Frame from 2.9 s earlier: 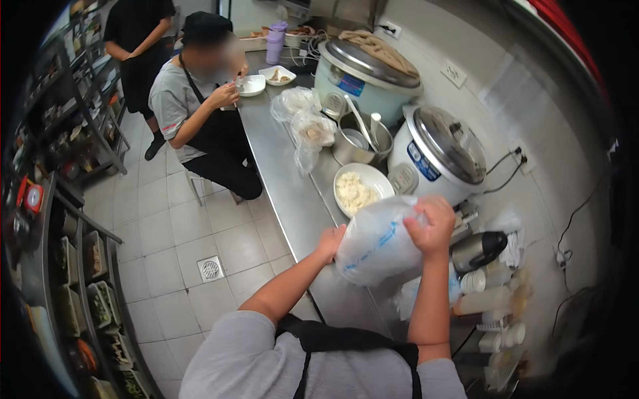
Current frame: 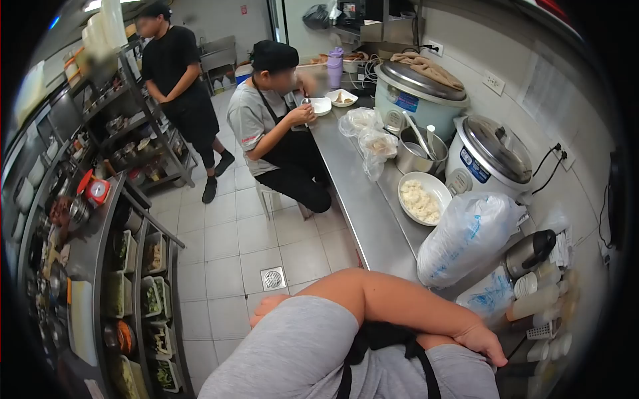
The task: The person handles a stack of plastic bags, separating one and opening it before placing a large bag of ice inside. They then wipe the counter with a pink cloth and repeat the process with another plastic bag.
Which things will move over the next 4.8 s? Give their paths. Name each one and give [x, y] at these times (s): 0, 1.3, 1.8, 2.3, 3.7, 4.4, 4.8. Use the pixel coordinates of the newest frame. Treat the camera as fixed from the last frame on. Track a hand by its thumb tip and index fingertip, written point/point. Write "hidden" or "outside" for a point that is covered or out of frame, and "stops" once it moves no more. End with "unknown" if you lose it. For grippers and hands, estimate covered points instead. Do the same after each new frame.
clear plastic bag: hidden hidden hidden hidden [401, 238] [391, 217] [359, 204]
left hand: [501, 362]/[486, 377] [481, 367]/[463, 374] [442, 330]/[428, 337] [392, 248]/[385, 255] [392, 216]/[399, 226] [382, 248]/[384, 240] [346, 200]/[370, 194]

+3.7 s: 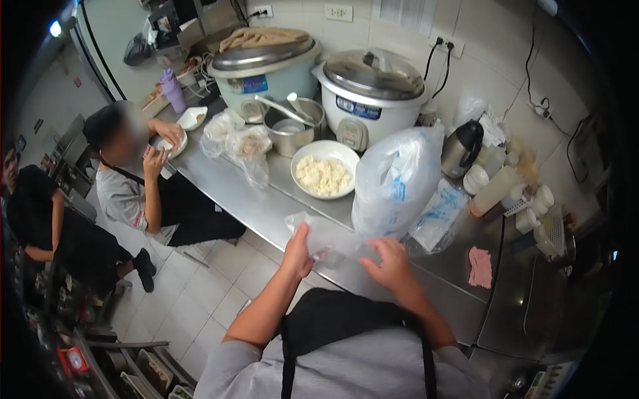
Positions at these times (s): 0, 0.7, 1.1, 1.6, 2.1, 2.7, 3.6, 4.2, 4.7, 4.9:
clear plastic bag: [327, 239] [303, 224] [264, 241] [260, 257] [260, 256] [236, 279] [248, 284] [287, 244] [396, 89] [414, 133]
left hand: [304, 223]/[318, 226] [317, 265]/[313, 255] [248, 253]/[267, 221] [252, 245]/[254, 242] [241, 263]/[251, 250] [276, 266]/[279, 249] [269, 249]/[273, 249] [275, 241]/[284, 237] [380, 138]/[401, 134] [376, 161]/[386, 150]
right hand: [365, 259]/[373, 245] [336, 240]/[340, 246] [297, 273]/[300, 271] [314, 259]/[305, 258] [303, 256]/[304, 262] [292, 269]/[286, 272] [291, 255]/[276, 255] [417, 227]/[392, 230] [436, 126]/[424, 128] [418, 163]/[409, 163]

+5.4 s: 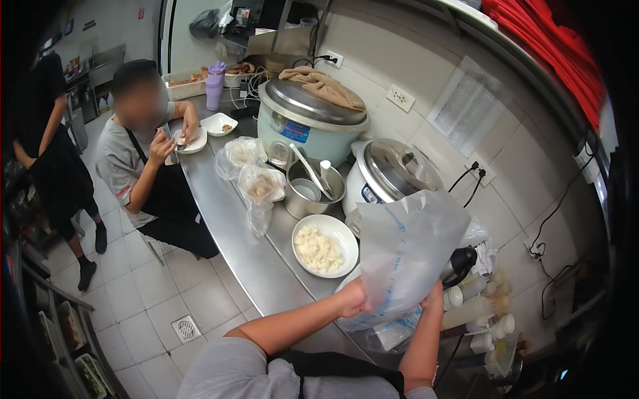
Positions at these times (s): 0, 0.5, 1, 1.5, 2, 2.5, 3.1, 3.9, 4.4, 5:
large plastic-wrapped white bundle (bag of ice): [387, 284] [387, 284] [387, 284] [387, 284] [387, 284] [375, 307] [365, 309] stops
clear plastic bag: [407, 251] [404, 259] [397, 281] [394, 283] [387, 292] [380, 302] [368, 305] stops
left hand: [382, 282]/[390, 277] [372, 269]/[387, 270] [350, 279]/[358, 278] [348, 283]/[355, 278] [341, 293]/[349, 289] [340, 296]/[349, 294] [325, 280]/[333, 287] [323, 300]/[323, 305] [318, 283]/[322, 293] [326, 288]/[323, 297]
right hand: [426, 268]/[419, 263] [420, 273]/[411, 270] [396, 287]/[388, 284] [392, 289]/[384, 286] [389, 297]/[382, 293] [419, 271]/[429, 262] [388, 297]/[400, 292] [398, 294]/[405, 292] [386, 281]/[401, 280] [425, 304]/[417, 277]

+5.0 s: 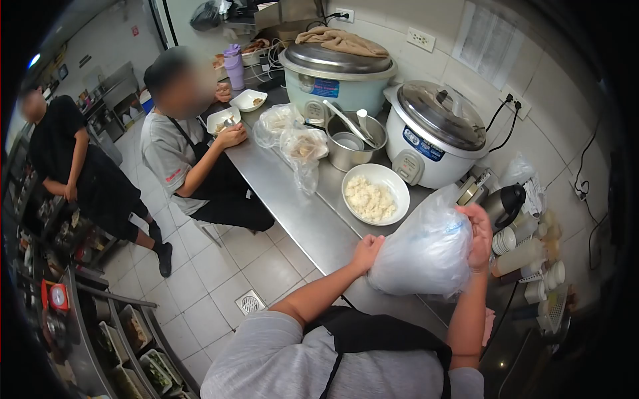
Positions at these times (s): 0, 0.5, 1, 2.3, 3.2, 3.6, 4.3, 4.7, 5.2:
large plastic-wrapped white bundle (bag of ice): [423, 251] [419, 262] [415, 273] [442, 217] stops
pack of blue-printed plastic bags: [473, 262] [473, 262] [473, 262] [478, 269] [469, 277] [469, 283] [467, 273] [460, 278] [460, 278]
clear plastic bag: [425, 246] [422, 257] [417, 267] [447, 209] stops
clear plastic bag: hidden hidden hidden hidden hidden hidden [380, 276] [364, 269] [346, 253]
left hand: [381, 237]/[379, 246] [384, 245]/[378, 251] [385, 244]/[383, 249] [380, 254]/[381, 252] [427, 311]/[433, 302] [433, 308]/[436, 299] [360, 241]/[376, 244] [342, 241]/[360, 247] [320, 229]/[341, 229]
right hand: [478, 237]/[468, 210] [453, 261]/[442, 258] [445, 295]/[437, 292] [452, 295]/[457, 290] [455, 299]/[457, 296] [432, 321]/[441, 305] [460, 305]/[475, 286] [479, 326]/[486, 322] [362, 304]/[386, 272]

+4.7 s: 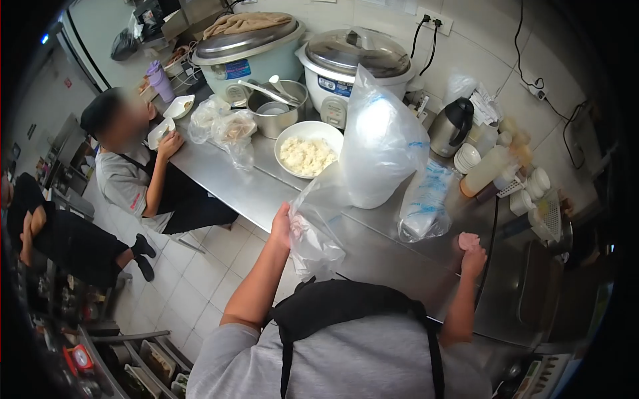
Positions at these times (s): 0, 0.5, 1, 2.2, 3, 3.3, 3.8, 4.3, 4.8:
clear plastic bag: [316, 223] [285, 211] [248, 209] [261, 206] [268, 239] [245, 233] [299, 253] [284, 228] [402, 103]
left hand: [286, 203]/[306, 203] [253, 196]/[273, 189] [247, 227]/[253, 217] [267, 230]/[264, 223] [91, 259]/[68, 279] [274, 255]/[276, 237] [276, 269]/[262, 268] [214, 178]/[223, 199] [370, 58]/[380, 43]
right hand: [467, 251]/[475, 245] [315, 256]/[326, 217] [283, 235]/[282, 236] [275, 253]/[277, 222] [301, 252]/[297, 221] [284, 263]/[271, 255] [317, 222]/[310, 220] [336, 225]/[321, 232] [459, 115]/[438, 103]

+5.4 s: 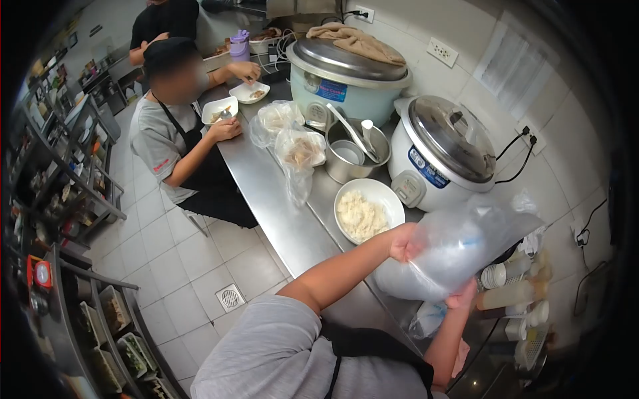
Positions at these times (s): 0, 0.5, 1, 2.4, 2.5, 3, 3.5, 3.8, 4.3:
large plastic-wrapped white bundle (bag of ice): [436, 259] [436, 259] [434, 271] [407, 300] [411, 294] [416, 289] [419, 280] [426, 266] [426, 263]
clear plastic bag: [465, 242] [450, 258] [444, 262] [428, 269] [429, 264] [428, 268] [432, 263] [435, 253] [435, 255]
left hand: [430, 233]/[434, 239] [409, 245]/[414, 241] [395, 259]/[401, 253] [370, 261]/[374, 270] [372, 269]/[375, 277] [376, 289]/[387, 292] [367, 268]/[384, 276] [366, 247]/[373, 259] [372, 258]/[372, 268]
right hand: [472, 262]/[458, 252] [444, 267]/[432, 259] [449, 266]/[441, 259] [464, 280]/[475, 254] [460, 286]/[461, 269] [409, 311]/[399, 304] [426, 305]/[420, 300] [433, 281]/[427, 276] [437, 282]/[441, 277]

